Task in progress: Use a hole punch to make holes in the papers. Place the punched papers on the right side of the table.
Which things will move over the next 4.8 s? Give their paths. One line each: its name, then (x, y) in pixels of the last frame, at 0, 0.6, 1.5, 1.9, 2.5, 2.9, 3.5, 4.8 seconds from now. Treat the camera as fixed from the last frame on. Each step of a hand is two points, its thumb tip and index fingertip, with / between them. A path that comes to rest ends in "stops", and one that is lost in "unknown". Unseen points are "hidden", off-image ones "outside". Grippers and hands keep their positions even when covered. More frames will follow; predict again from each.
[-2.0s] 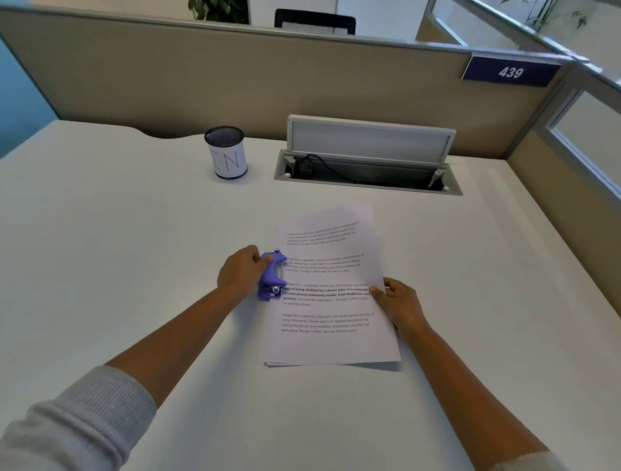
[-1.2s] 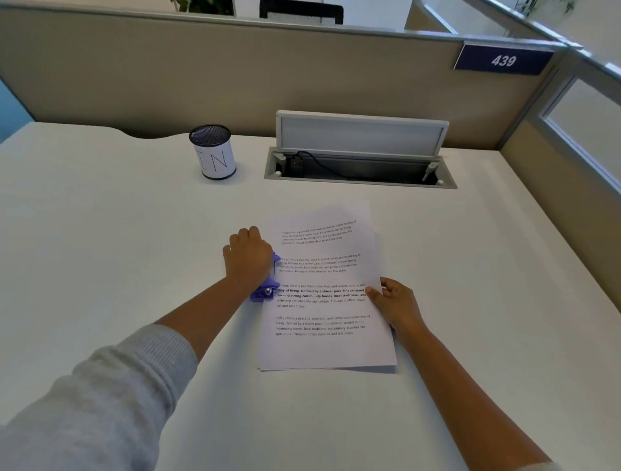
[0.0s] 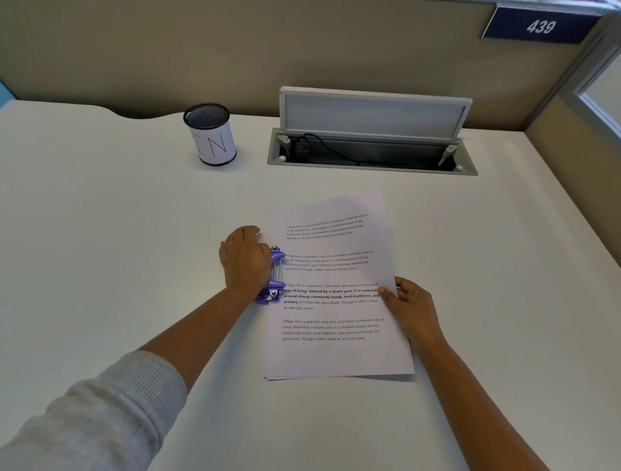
purple hole punch: (273, 276) (273, 275) (271, 272) (220, 256) (149, 264) (143, 266) stops
stack of printed papers: (336, 289) (337, 288) (338, 286) (342, 281) (349, 283) (356, 284) (399, 232) (509, 224)
left hand: (256, 243)/(254, 231) (256, 240)/(253, 227) (260, 265)/(260, 259) (200, 252)/(202, 243) (122, 258)/(126, 249) (260, 295)/(251, 262) (299, 255)/(306, 268) (437, 255)/(437, 251)
right hand: (380, 288)/(379, 279) (381, 288)/(380, 278) (380, 286)/(380, 281) (384, 288)/(384, 279) (390, 288)/(388, 279) (406, 316)/(405, 283) (457, 285)/(445, 257) (563, 274)/(554, 262)

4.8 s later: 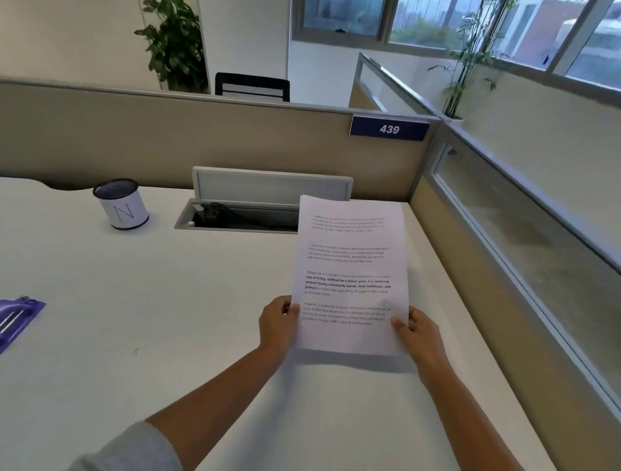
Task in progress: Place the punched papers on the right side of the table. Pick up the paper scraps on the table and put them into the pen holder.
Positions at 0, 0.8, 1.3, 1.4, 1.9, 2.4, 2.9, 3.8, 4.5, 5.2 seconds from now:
stack of printed papers: (351, 275) (411, 291) (415, 294) (415, 296) (413, 299) (413, 300) (411, 295) stops
left hand: (292, 304)/(297, 301) (363, 306)/(367, 305) (370, 309)/(377, 316) (368, 312)/(376, 318) (371, 310)/(376, 318) (373, 311)/(378, 320) (347, 284)/(333, 257) (130, 274)/(116, 246) (93, 324)/(99, 297) (106, 298)/(114, 275)
right hand: (394, 318)/(391, 308) (459, 313)/(458, 306) (473, 318)/(468, 320) (472, 317)/(467, 319) (457, 317)/(476, 321) (451, 318)/(476, 314) (430, 300)/(462, 292) (220, 278)/(256, 246) (167, 315)/(170, 307) (154, 312)/(155, 314)

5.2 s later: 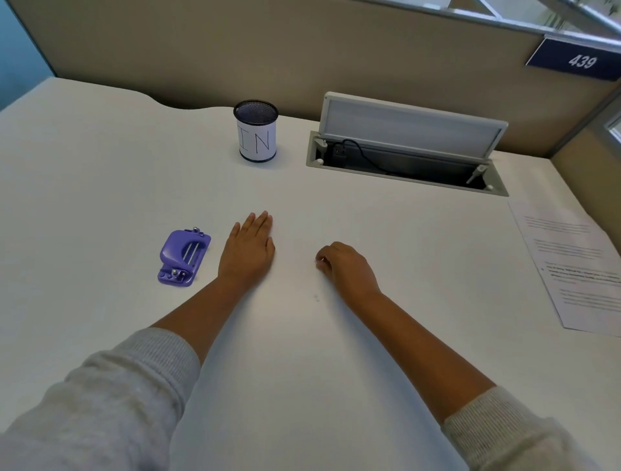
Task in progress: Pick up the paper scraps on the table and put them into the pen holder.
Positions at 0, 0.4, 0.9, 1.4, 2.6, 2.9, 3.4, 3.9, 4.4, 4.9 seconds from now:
left hand: (266, 237)/(267, 214) (265, 237)/(266, 213) (266, 236)/(266, 213) (266, 236)/(267, 214) (264, 242)/(269, 229) (263, 242)/(266, 229) (263, 238)/(264, 221) (261, 239)/(265, 217) (263, 237)/(266, 219) (264, 244)/(268, 235)
right hand: (325, 259)/(320, 260) (329, 260)/(327, 264) (329, 260)/(329, 267) (326, 261)/(326, 266) (266, 99)/(267, 109) (293, 120)/(293, 130) (324, 247)/(324, 248) (323, 250)/(321, 254) (327, 247)/(327, 253) (277, 116)/(277, 129)

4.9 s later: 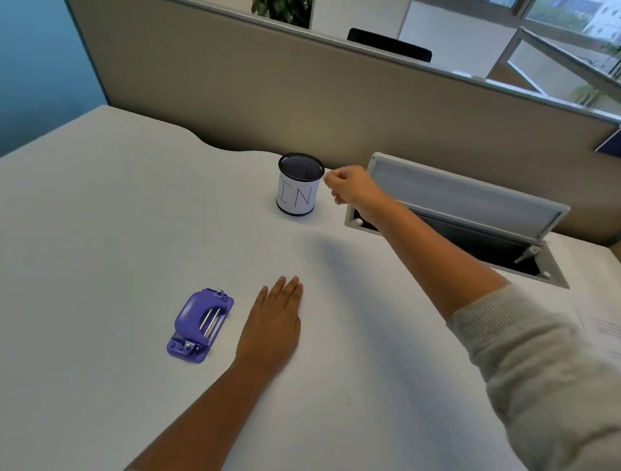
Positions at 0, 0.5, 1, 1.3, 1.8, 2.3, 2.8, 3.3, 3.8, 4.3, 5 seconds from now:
left hand: (292, 315)/(295, 300) (292, 314)/(296, 297) (288, 312)/(290, 294) (284, 315)/(287, 290) (281, 326)/(288, 296) (280, 327)/(287, 297) (281, 326)/(287, 297) (281, 326)/(287, 297) (284, 326)/(289, 295) (284, 338)/(287, 322) (283, 333)/(287, 314)
right hand: (326, 176)/(324, 190) (315, 161)/(311, 172) (344, 266)/(337, 260) (353, 364)/(353, 357) (351, 404)/(357, 400) (352, 400)/(354, 402) (354, 398)/(353, 401) (354, 391)/(360, 400) (378, 348)/(382, 366) (331, 184)/(343, 188) (323, 161)/(319, 167)

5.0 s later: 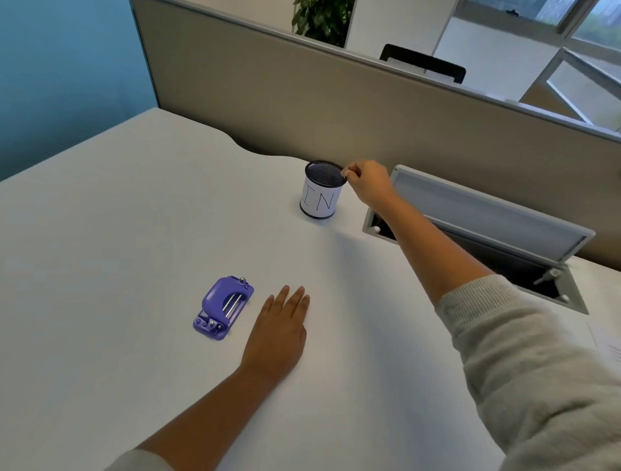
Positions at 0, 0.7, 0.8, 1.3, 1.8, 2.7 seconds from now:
tiny white paper scrap: hidden (350, 389) (350, 389) hidden hidden (327, 181)
left hand: (297, 325)/(301, 309) (297, 320)/(303, 294) (299, 321)/(303, 295) (299, 320)/(302, 296) (299, 318)/(304, 294) (299, 313)/(300, 311)
right hand: (348, 171)/(344, 176) (360, 382)/(359, 380) (353, 386)/(355, 380) (361, 385)/(356, 387) (363, 376)/(363, 389) (343, 160)/(343, 173)

